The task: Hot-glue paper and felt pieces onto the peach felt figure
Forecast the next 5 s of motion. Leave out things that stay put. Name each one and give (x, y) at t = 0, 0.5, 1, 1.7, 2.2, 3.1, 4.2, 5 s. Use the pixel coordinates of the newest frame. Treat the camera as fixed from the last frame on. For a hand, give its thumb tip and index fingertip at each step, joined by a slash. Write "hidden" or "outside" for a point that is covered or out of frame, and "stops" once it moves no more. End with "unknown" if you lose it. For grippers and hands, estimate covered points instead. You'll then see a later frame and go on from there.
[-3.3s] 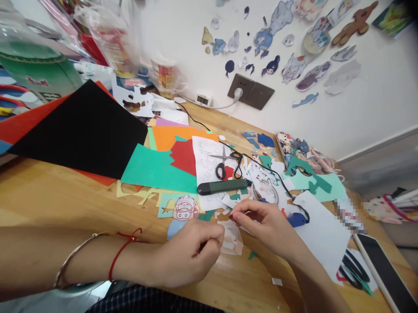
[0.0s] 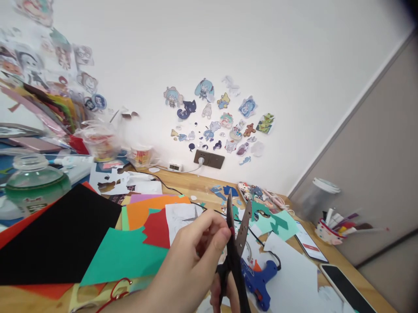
peach felt figure: outside outside outside outside outside outside outside (202, 300)
large black scissors: hidden hidden (234, 255) (295, 257) (311, 279) (307, 278) stops
tiny red felt piece: (231, 230) (231, 237) (229, 238) (218, 244) (205, 275) hidden (194, 293) (193, 285)
left hand: (232, 227)/(226, 243) (230, 234)/(223, 253) (228, 234)/(221, 253) (216, 235)/(214, 249) (206, 266)/(205, 278) (204, 275)/(201, 282) (193, 288)/(191, 296) (192, 282)/(190, 289)

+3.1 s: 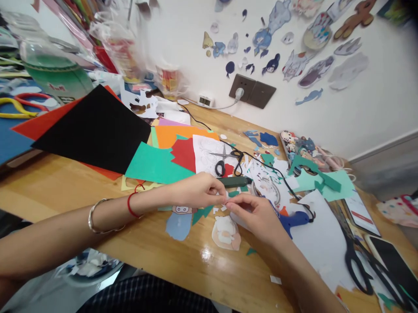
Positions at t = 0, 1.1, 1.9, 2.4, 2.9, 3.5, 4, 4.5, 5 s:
peach felt figure: (226, 232) (224, 229) (224, 218) (224, 217) (224, 218) (224, 217) (224, 219) (225, 225) (223, 230)
tiny red felt piece: hidden (216, 210) (216, 204) (219, 203) (220, 204) (219, 201) (220, 206) (218, 208) (222, 200)
left hand: (228, 201)/(224, 205) (215, 207)/(213, 211) (215, 202)/(213, 207) (217, 201)/(216, 206) (219, 201)/(216, 205) (217, 199)/(215, 204) (216, 205)/(214, 207) (216, 205)/(215, 209) (223, 198)/(218, 202)
right hand: (228, 204)/(225, 206) (226, 238)/(223, 213) (223, 224)/(224, 206) (221, 225)/(224, 210) (221, 226)/(222, 209) (220, 224)/(222, 208) (221, 225)/(221, 210) (224, 230)/(220, 218) (302, 227)/(276, 203)

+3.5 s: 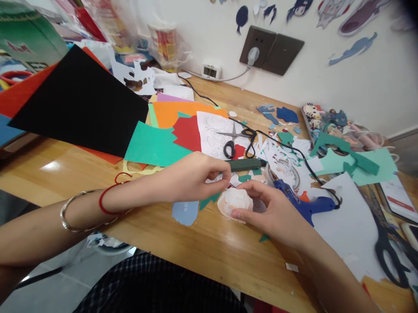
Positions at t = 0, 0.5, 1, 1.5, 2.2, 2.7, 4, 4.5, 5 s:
peach felt figure: (235, 203) (235, 206) (236, 212) (234, 217) stops
blue hot glue gun: (301, 204) (301, 204) (301, 204) (301, 204) (356, 230) (341, 233) (340, 232) (339, 233) (340, 198)
tiny red felt piece: (229, 186) (230, 191) (228, 193) (232, 184) (252, 179) (251, 180) (252, 182) (252, 183) (237, 191)
left hand: (227, 183)/(224, 188) (226, 190)/(223, 193) (225, 190)/(224, 194) (234, 182)/(227, 186) (256, 175)/(247, 181) (254, 174)/(245, 181) (255, 176)/(248, 186) (254, 176)/(247, 185) (240, 190)/(235, 195)
right hand: (230, 210)/(232, 193) (232, 212)/(231, 195) (235, 217)/(230, 204) (327, 214)/(295, 188) (328, 244)/(314, 211) (315, 243)/(309, 217) (315, 242)/(313, 221) (310, 241)/(308, 221) (324, 204)/(318, 182)

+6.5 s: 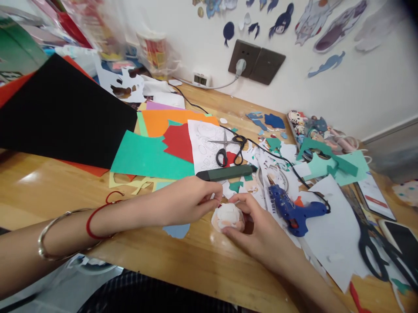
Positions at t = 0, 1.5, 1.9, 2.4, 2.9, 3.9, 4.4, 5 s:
peach felt figure: (228, 218) (228, 220) (228, 220) (229, 219) (232, 222) (235, 219) (232, 222) (228, 183)
left hand: (221, 201)/(212, 209) (217, 202)/(214, 208) (216, 202)/(215, 209) (217, 201)/(222, 205) (220, 203)/(225, 206) (225, 190)/(222, 204) (231, 208)/(229, 185) (221, 177)/(221, 156)
right hand: (230, 227)/(228, 206) (228, 227)/(227, 206) (226, 229)/(227, 207) (226, 227)/(229, 206) (228, 231)/(234, 206) (231, 227)/(235, 205) (228, 230)/(232, 203) (269, 219)/(261, 224)

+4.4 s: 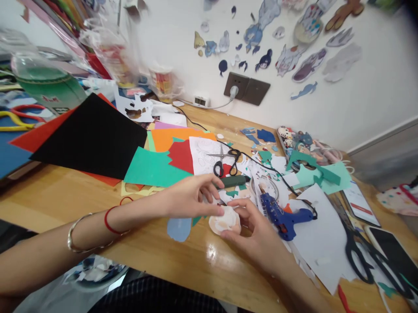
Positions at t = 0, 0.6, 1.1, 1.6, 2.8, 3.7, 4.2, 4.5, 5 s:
peach felt figure: (225, 222) (217, 191) (220, 187) (225, 229) (221, 228) stops
left hand: (225, 211)/(223, 192) (215, 185)/(215, 168) (220, 185)/(216, 172) (215, 225)/(227, 205) (225, 197)/(229, 195) (225, 195)/(223, 202) (225, 198)/(222, 204) (226, 200)/(223, 206) (237, 189)/(232, 198)
right hand: (223, 232)/(227, 208) (256, 221)/(250, 225) (251, 149)/(252, 146) (250, 151)/(252, 149) (230, 197)/(228, 191) (229, 198)/(227, 195) (228, 195)/(225, 201) (228, 197)/(226, 201) (241, 197)/(233, 192)

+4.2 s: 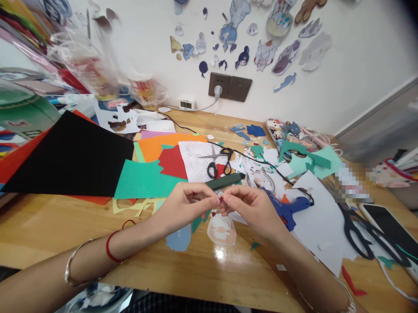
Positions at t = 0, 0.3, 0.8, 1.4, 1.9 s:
tiny red felt piece: (220, 198) (219, 201) (227, 192) (272, 208) (302, 218)
left hand: (220, 200)/(218, 206) (221, 201)/(219, 208) (230, 189)/(227, 198) (277, 212)/(266, 213) (312, 220)/(296, 223)
right hand: (222, 196)/(221, 203) (223, 199)/(221, 203) (235, 196)/(226, 193) (328, 232)/(321, 217) (369, 245)/(370, 235)

